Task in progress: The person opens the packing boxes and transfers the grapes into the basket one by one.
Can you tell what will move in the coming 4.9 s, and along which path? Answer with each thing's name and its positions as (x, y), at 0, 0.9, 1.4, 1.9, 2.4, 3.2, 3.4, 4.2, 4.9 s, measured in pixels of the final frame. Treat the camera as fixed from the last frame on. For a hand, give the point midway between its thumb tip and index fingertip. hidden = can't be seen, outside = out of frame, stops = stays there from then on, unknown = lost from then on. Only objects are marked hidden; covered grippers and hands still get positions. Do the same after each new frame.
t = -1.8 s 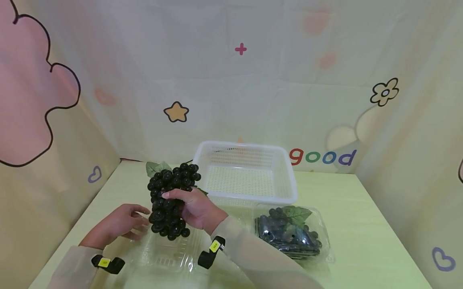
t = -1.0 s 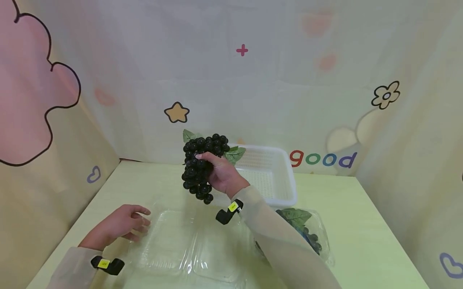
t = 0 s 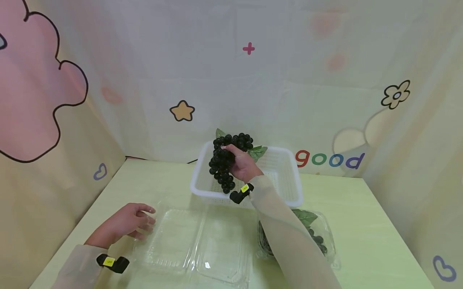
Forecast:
bunch of dark grapes with leaves: (228, 159) (228, 170) (225, 174) stops
left hand: (161, 212) (160, 213) (159, 212) (161, 213) (160, 212) (159, 204) (162, 203) (212, 216) (248, 225)
right hand: (225, 148) (222, 163) (223, 169) (228, 170) (228, 167) (240, 163) (241, 161) (249, 175) (256, 215)

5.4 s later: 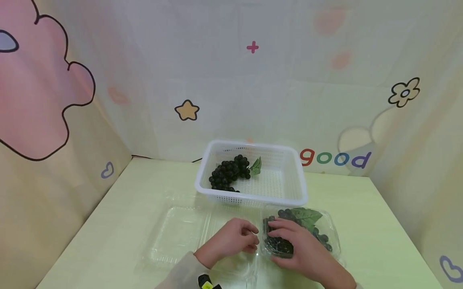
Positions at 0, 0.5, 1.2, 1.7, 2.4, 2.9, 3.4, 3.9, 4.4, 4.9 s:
right hand: (269, 240) (272, 241) (270, 240) (270, 241) (269, 240) (271, 239) (299, 244) (317, 246) (319, 243) (326, 233)

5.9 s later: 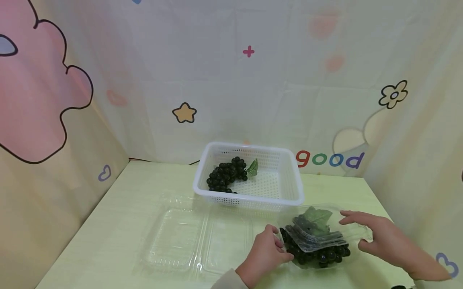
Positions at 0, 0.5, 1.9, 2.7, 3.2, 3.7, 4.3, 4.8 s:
bunch of dark grapes with leaves: (315, 242) (329, 240) (335, 244) (311, 248) (307, 250) stops
clear plastic clamshell box: (320, 238) (335, 233) (338, 223) (325, 236) (322, 241) stops
left hand: (286, 237) (302, 236) (298, 231) (273, 220) (274, 216) (272, 215) (268, 231) (282, 247)
right hand: (346, 227) (356, 213) (364, 182) (360, 206) (357, 219) (355, 224) (336, 211) (314, 217)

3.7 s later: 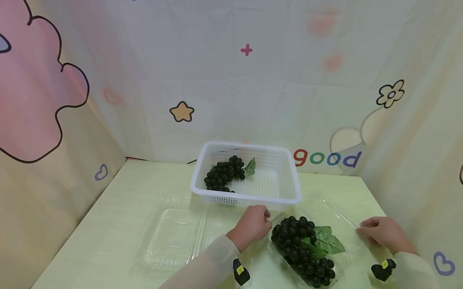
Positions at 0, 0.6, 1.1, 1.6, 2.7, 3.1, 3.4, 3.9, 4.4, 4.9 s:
bunch of dark grapes with leaves: (303, 250) (303, 250) (303, 250) (300, 249) (279, 243) stops
clear plastic clamshell box: (318, 241) (318, 241) (318, 241) (316, 242) (303, 248) (304, 249) stops
left hand: (269, 214) (265, 230) (279, 246) (275, 242) (256, 220) stops
right hand: (351, 223) (333, 210) (311, 216) (311, 222) (302, 228) (304, 222) (302, 221) (293, 228) (283, 230) (274, 224)

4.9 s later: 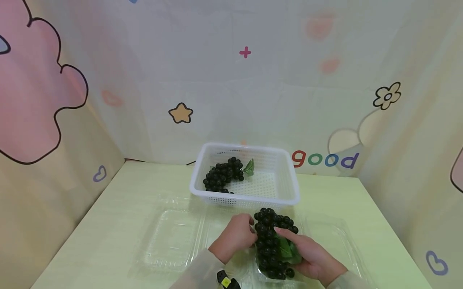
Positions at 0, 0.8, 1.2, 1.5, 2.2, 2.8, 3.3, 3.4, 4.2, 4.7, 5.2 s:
bunch of dark grapes with leaves: (275, 242) (274, 241) (273, 240) (274, 241) (275, 239) (279, 238) (284, 235) (284, 235) (285, 222) (287, 204) (286, 185)
right hand: (273, 225) (265, 220) (265, 219) (265, 220) (269, 217) (274, 218) (279, 214) (279, 213) (284, 200) (287, 183) (286, 166)

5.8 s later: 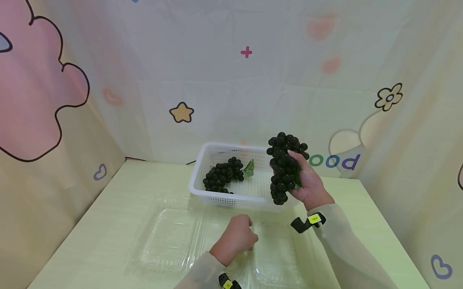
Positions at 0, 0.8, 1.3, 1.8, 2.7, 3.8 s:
bunch of dark grapes with leaves: (285, 165) (277, 157) (273, 164) (267, 168) (264, 175) (260, 179)
right hand: (284, 148) (275, 144) (269, 152) (267, 160) (260, 166) (264, 170)

